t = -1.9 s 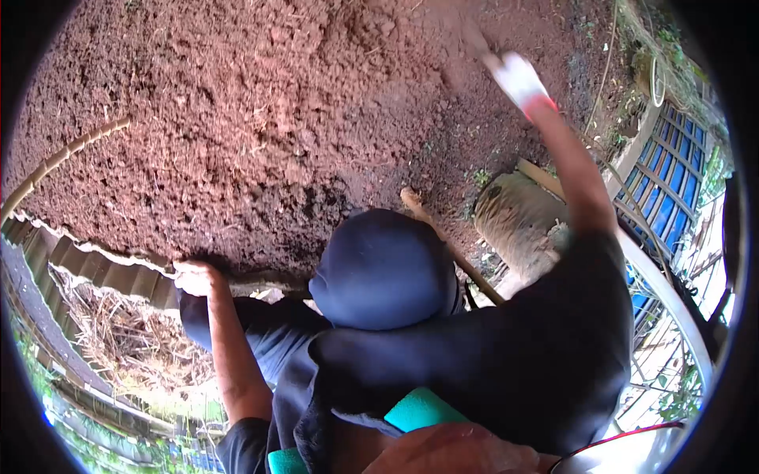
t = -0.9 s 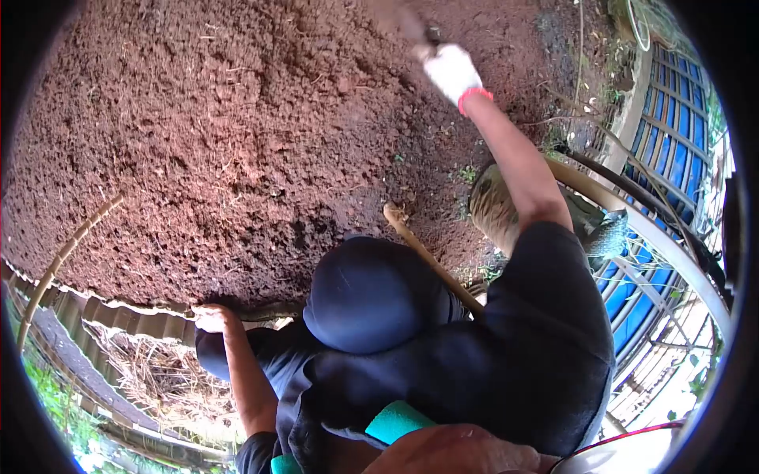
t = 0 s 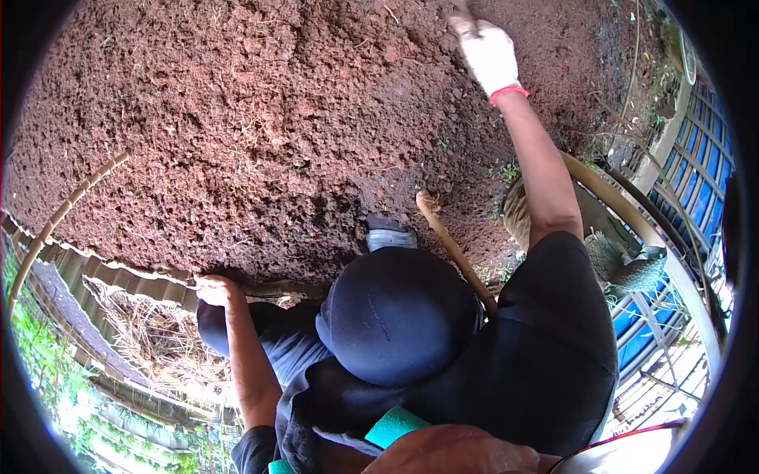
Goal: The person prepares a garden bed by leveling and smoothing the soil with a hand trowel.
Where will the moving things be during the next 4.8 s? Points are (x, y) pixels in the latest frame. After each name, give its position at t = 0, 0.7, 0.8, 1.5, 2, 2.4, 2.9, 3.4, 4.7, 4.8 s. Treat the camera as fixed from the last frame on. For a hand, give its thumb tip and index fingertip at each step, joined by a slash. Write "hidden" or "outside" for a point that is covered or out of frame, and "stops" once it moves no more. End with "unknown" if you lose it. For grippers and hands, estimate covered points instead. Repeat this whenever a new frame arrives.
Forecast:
muddy hand trowel: (464, 9) (526, 12) (551, 20) outside outside outside outside outside (526, 119) (485, 119)
left hand: (199, 283)/(191, 278) (200, 277)/(195, 278) (199, 274)/(195, 278) (197, 271)/(192, 274) (199, 271)/(191, 272) (197, 270)/(195, 274) (199, 271)/(193, 274) stops
right hand: (455, 18)/(470, 29) (525, 22)/(538, 33) (550, 25)/(558, 37) (520, 13)/(526, 22) (534, 25)/(542, 30) (529, 23)/(536, 24) (472, 24)/(480, 21) (472, 4)/(483, 6) (493, 140)/(491, 149) (469, 150)/(476, 157)

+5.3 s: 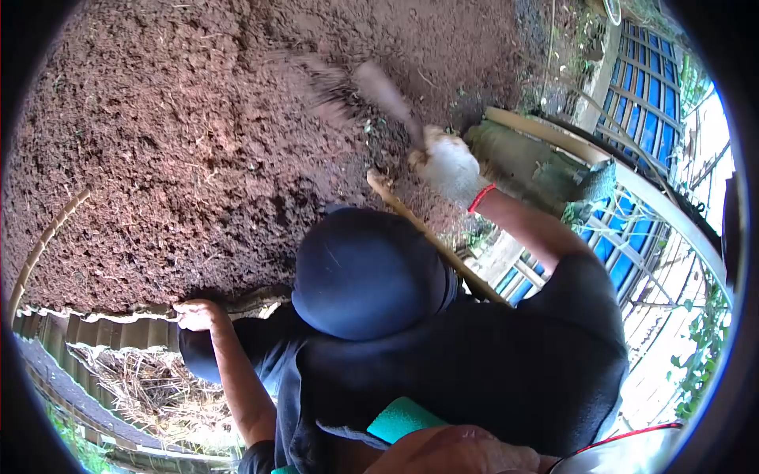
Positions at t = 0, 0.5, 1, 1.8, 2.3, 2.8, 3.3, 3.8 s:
muddy hand trowel: (395, 104) (434, 61) (377, 76) (415, 92) (446, 80) (472, 72) stops
left hand: (176, 300)/(178, 304) (178, 298)/(176, 305) (175, 301)/(178, 307) (174, 295)/(182, 306) (179, 301)/(175, 308) (306, 149)/(256, 122) (329, 59)/(281, 67) (37, 119)/(45, 116)
right hand: (418, 149)/(430, 137) (427, 84)/(432, 93) (386, 114)/(396, 115) (417, 118)/(430, 120) (422, 7)/(441, 8) outside (324, 31)/(311, 30) unknown

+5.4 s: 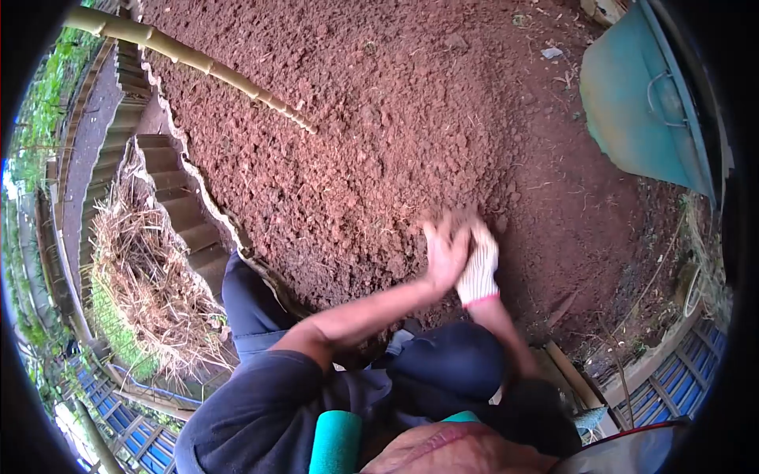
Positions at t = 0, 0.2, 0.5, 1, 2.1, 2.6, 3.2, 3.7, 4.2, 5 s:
muddy hand trowel: (561, 310) (561, 310) (561, 310) (561, 310) (561, 310) (561, 310) (545, 265) (465, 260) (434, 297) (464, 286)
left hand: (470, 225)/(461, 207) (424, 44)/(388, 42) (331, 156)/(327, 167) (242, 242)/(255, 241) unknown
right hand: (481, 217)/(468, 207) (466, 71)/(463, 68) (492, 123)/(500, 117) (507, 225)/(514, 215) unknown

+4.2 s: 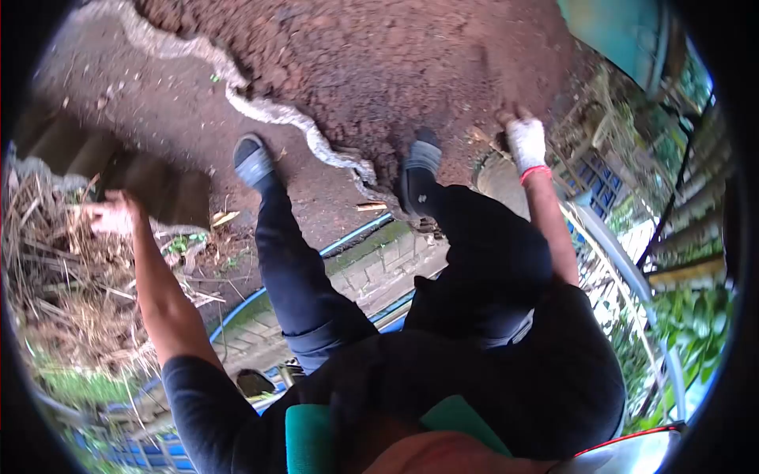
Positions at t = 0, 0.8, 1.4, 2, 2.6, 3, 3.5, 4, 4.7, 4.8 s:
muddy hand trowel: (504, 104) (490, 94) (502, 71) (495, 100) (498, 98) (496, 100) (495, 103) (493, 106) (492, 93) (467, 150)
left hand: (109, 188)/(85, 209) (107, 193)/(85, 208) (104, 191)/(84, 208) (117, 180)/(106, 189) (100, 178)/(93, 187) (424, 108)/(435, 112) (387, 177)/(396, 169) (354, 173)/(375, 168) (363, 175)/(379, 172) (363, 175)/(377, 170)
right hand: (502, 114)/(510, 108) (489, 95)/(494, 103) (499, 76)/(493, 82) (498, 104)/(494, 106) (496, 102)/(492, 100) (484, 75)/(480, 71) (482, 62)/(478, 62) (491, 117)/(488, 116) (475, 116)/(470, 122) (456, 178)/(452, 185)

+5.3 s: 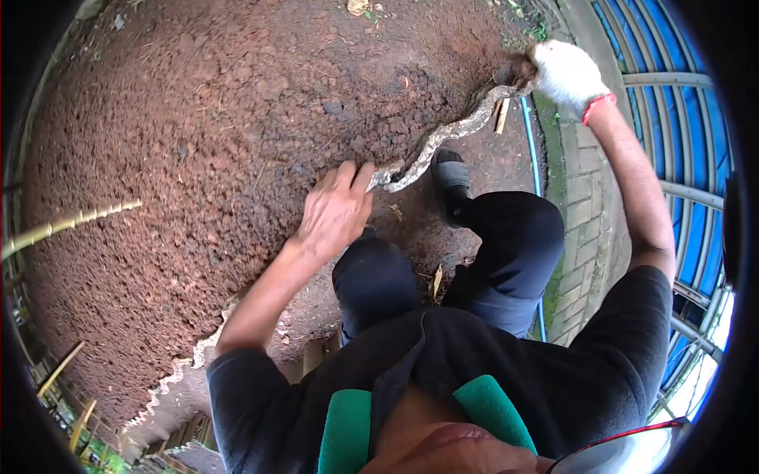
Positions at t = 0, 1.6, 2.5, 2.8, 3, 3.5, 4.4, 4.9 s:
muddy hand trowel: (512, 71) (475, 15) (456, 43) (462, 28) (491, 27) (483, 25) (454, 17) (468, 11)
left hand: (372, 194)/(372, 164) (392, 184)/(371, 136) (392, 183)/(372, 140) (395, 182)/(373, 141) (393, 180)/(371, 141) (392, 175)/(369, 140) (389, 174)/(369, 138) (404, 131)/(373, 86)
right hand: (532, 66)/(542, 64) outside outside outside outside outside outside outside

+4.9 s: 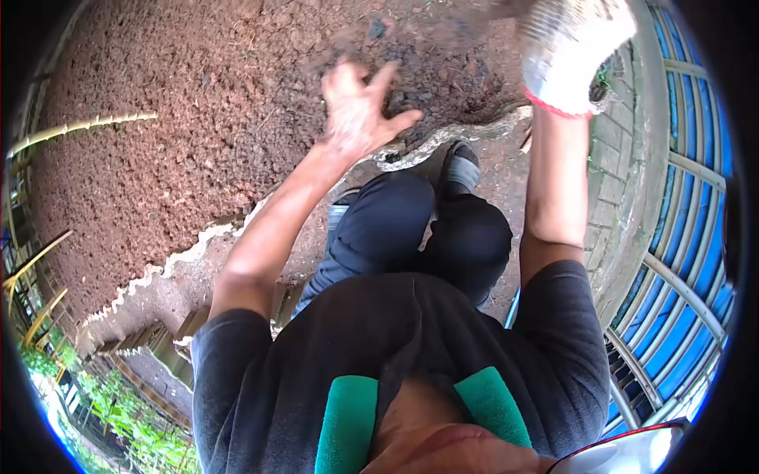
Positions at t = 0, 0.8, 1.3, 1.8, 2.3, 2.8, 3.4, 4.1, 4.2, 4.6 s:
muddy hand trowel: (489, 17) (524, 44) (481, 45) (486, 32) (489, 22) (492, 16) (496, 20) (502, 27) outside (479, 27)
left hand: (415, 118)/(397, 66) (443, 120)/(435, 101) (424, 119)/(414, 90) (335, 78)/(328, 65) (379, 129)/(377, 80) (366, 98)/(364, 78) (381, 50)/(387, 39) (396, 63)/(388, 47) (390, 56)/(386, 50) (431, 41)/(447, 26)
right hand: outside outside/(540, 2) outside (387, 7)/(394, 10) (367, 11)/(373, 13) outside outside outside unknown

